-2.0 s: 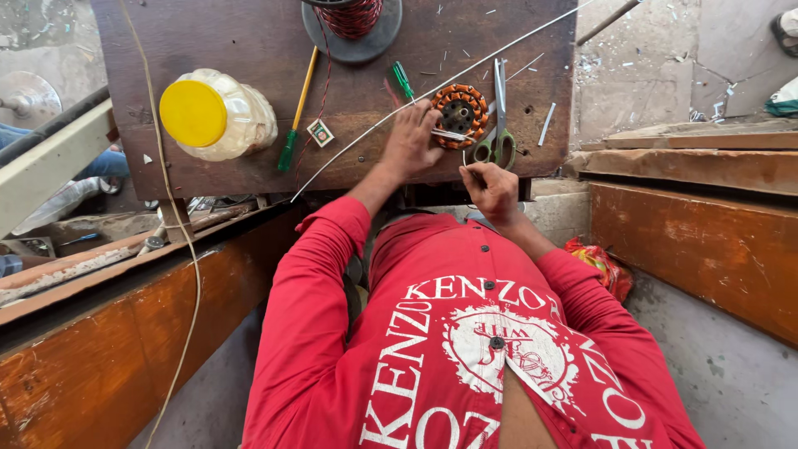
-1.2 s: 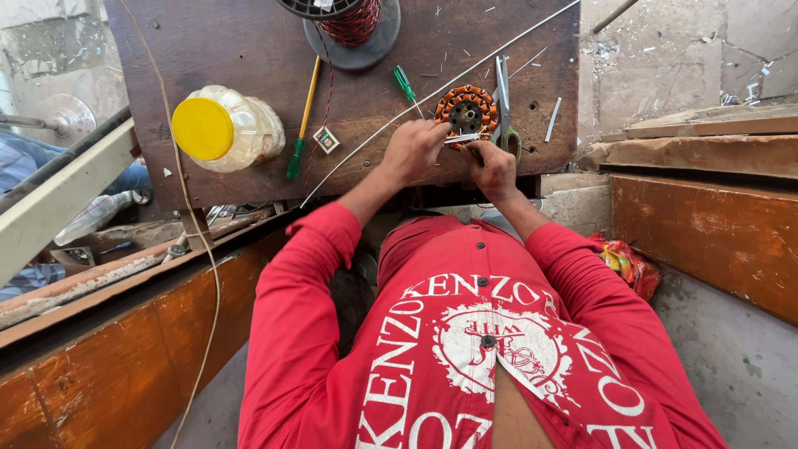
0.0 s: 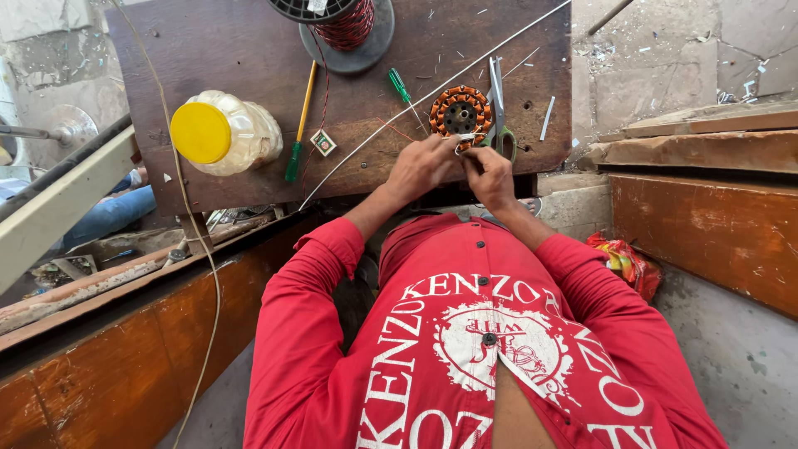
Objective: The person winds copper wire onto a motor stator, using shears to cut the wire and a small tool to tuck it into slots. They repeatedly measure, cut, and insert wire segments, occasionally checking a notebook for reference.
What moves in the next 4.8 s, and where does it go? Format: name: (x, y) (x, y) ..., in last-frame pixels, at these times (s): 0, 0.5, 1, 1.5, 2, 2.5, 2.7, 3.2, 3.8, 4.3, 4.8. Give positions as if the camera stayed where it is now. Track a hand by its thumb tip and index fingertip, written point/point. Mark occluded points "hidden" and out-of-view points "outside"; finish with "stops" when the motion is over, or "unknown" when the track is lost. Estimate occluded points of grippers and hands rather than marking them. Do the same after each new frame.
white tying thread: (460, 148) (457, 147) (460, 146) (461, 148) (462, 156) (462, 169) (462, 168) (468, 168) (462, 147) (456, 136) (463, 144)
left hand: (451, 164)/(454, 140) (422, 118)/(418, 117) (445, 147)/(438, 144) (448, 133)/(439, 137) (449, 130)/(443, 121) (445, 139)/(442, 137) (446, 138)/(444, 136) (456, 141)/(456, 132) (458, 154)/(453, 152) stops
right hand: (463, 156)/(466, 151) (461, 158)/(466, 158) (460, 151)/(468, 152) (462, 147)/(470, 147) (463, 180)/(475, 159) (459, 137)/(451, 130) (455, 142)/(450, 135) (465, 138)/(465, 133) (471, 156)/(475, 151) (453, 135)/(458, 131) (471, 145)/(478, 142)

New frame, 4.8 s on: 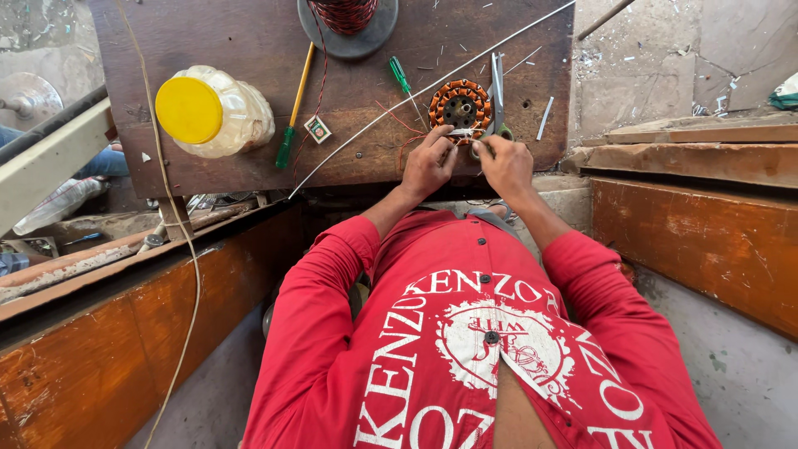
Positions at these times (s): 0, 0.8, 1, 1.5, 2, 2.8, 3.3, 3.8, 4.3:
green-handled scissors: (497, 109) (497, 109) (497, 109) (497, 109) (497, 109) (497, 109) (516, 123) (477, 158) (468, 158)
white tying thread: (466, 141) (479, 169) (480, 167) (464, 154) (465, 149) (457, 164) hidden hidden hidden
right hand: (474, 143)/(481, 140) (469, 147)/(479, 151) (473, 149)/(484, 153) (461, 190)/(467, 184) (462, 165)/(472, 170) (470, 180)/(472, 179) (499, 156)/(515, 121) (464, 198)/(486, 155) (456, 195)/(478, 159)

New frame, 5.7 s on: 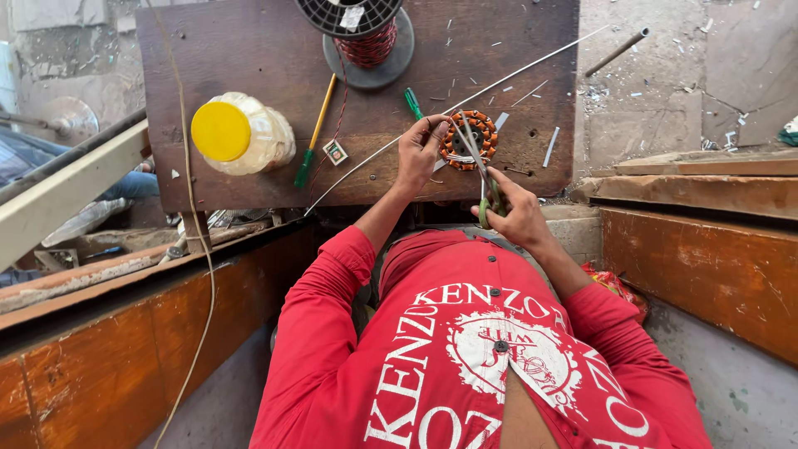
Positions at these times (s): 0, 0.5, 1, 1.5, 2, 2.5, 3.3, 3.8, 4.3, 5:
copper-wound motor stator: (466, 140) (468, 135) (468, 137) (466, 137) (465, 137) (462, 135) (463, 135) (458, 131) (455, 121) (462, 109)
green-handled scissors: (481, 168) (484, 165) (487, 169) (490, 170) (488, 167) (490, 165) (490, 164) (519, 135) (526, 117) (526, 117)
left hand: (444, 125)/(448, 119) (447, 125)/(450, 118) (449, 129)/(449, 118) (446, 130)/(449, 120) (446, 128)/(448, 119) (445, 126)/(450, 115) (450, 126)/(452, 117) (448, 133)/(440, 113) (452, 153)/(456, 142) (433, 135)/(435, 128)
right hand: (475, 209)/(489, 167) (483, 203)/(492, 163) (482, 212)/(496, 166) (487, 208)/(495, 169) (491, 200)/(495, 162) (491, 204)/(499, 161) (490, 196)/(499, 159) (513, 169)/(522, 150) (469, 152)/(466, 140) (575, 104)/(544, 104)

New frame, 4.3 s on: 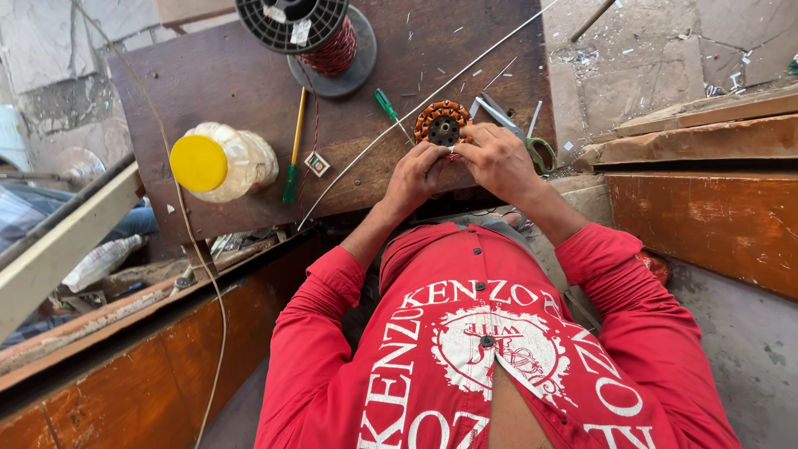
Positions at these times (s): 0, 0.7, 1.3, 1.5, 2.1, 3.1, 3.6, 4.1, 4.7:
copper-wound motor stator: (444, 130) (452, 117) (441, 119) (444, 121) (435, 109) (455, 119) (451, 119) (443, 107) (439, 129)
left hand: (446, 161)/(448, 150) (426, 145)/(428, 139) (458, 155)/(461, 151) (443, 148)/(447, 143) (446, 151)/(449, 144) (429, 114)/(437, 113) (466, 100)/(472, 99) (414, 136)/(403, 139) (449, 163)/(449, 150)
right hand: (460, 159)/(457, 147) (557, 101)/(527, 104) (472, 154)/(474, 152) (504, 153)/(504, 153) (465, 139)/(463, 123) (479, 105)/(477, 104) (465, 93)/(463, 84) (481, 125)/(480, 120) (457, 160)/(453, 152)

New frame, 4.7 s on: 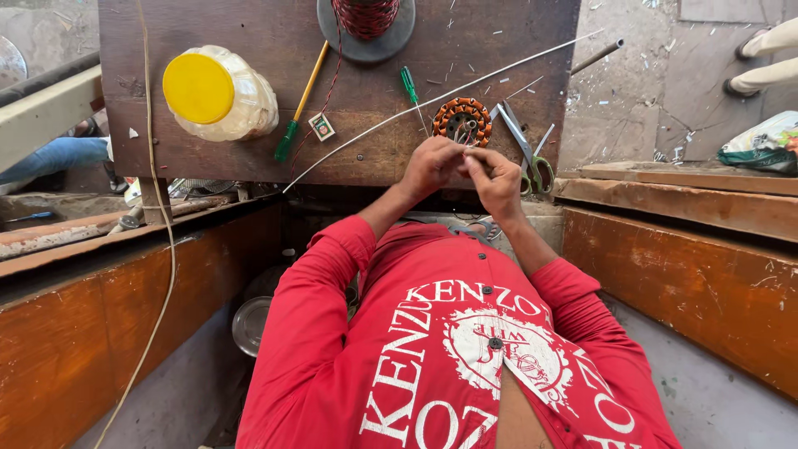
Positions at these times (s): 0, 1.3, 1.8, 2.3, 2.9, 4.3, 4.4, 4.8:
copper-wound motor stator: (463, 126) (450, 153) stops
blue electrical cable: hidden hidden hidden hidden outside (164, 440) (166, 443) outside
left hand: (462, 162)/(466, 149) (405, 219)/(402, 206) (370, 234)/(365, 225) (285, 292)/(284, 290) (257, 359)/(246, 364) (151, 386)/(134, 424) (160, 389)/(137, 415) (221, 340)/(215, 346)
right hand: (474, 160)/(471, 151) (540, 122)/(544, 113) (462, 219)/(462, 209) (404, 244)/(400, 236) (349, 294)/(344, 289) (338, 308)/(338, 299) (348, 299)/(347, 288) (352, 292)/(351, 282)

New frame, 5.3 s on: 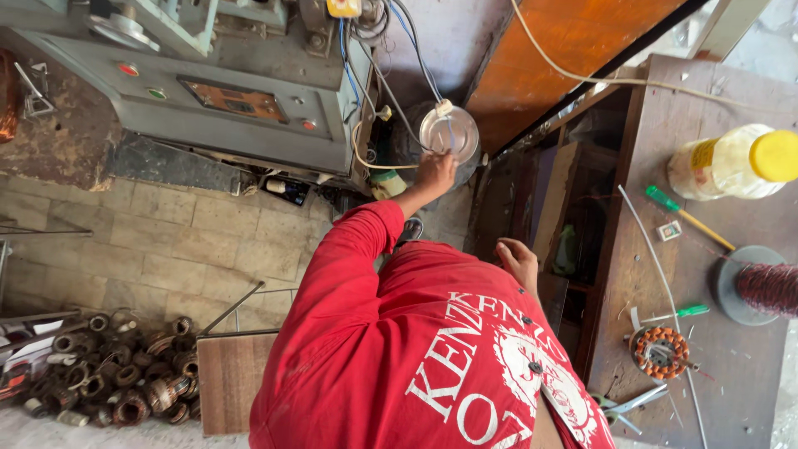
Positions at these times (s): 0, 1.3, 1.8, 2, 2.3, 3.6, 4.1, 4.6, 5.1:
blue electrical cable: (449, 135) (559, 54) (433, 82) (464, 94) (526, 216) (620, 223) (619, 232) (613, 230) (651, 313)
black power cord with plug: (419, 60) (419, 60) (419, 60) (419, 60) (419, 60) outside outside outside (559, 4)
left hand: (460, 160)/(454, 154) (542, 93)/(551, 78) (497, 78)/(512, 74) (515, 104)/(532, 107) (475, 200)/(484, 205) outside unknown
right hand: (500, 244)/(499, 240) (491, 245)/(488, 241) (487, 246)/(480, 234) (543, 235)/(503, 199) (621, 195)/(607, 181) (616, 201)/(586, 209) (610, 210)/(582, 216) (602, 209)/(576, 217) (599, 286)/(587, 297)

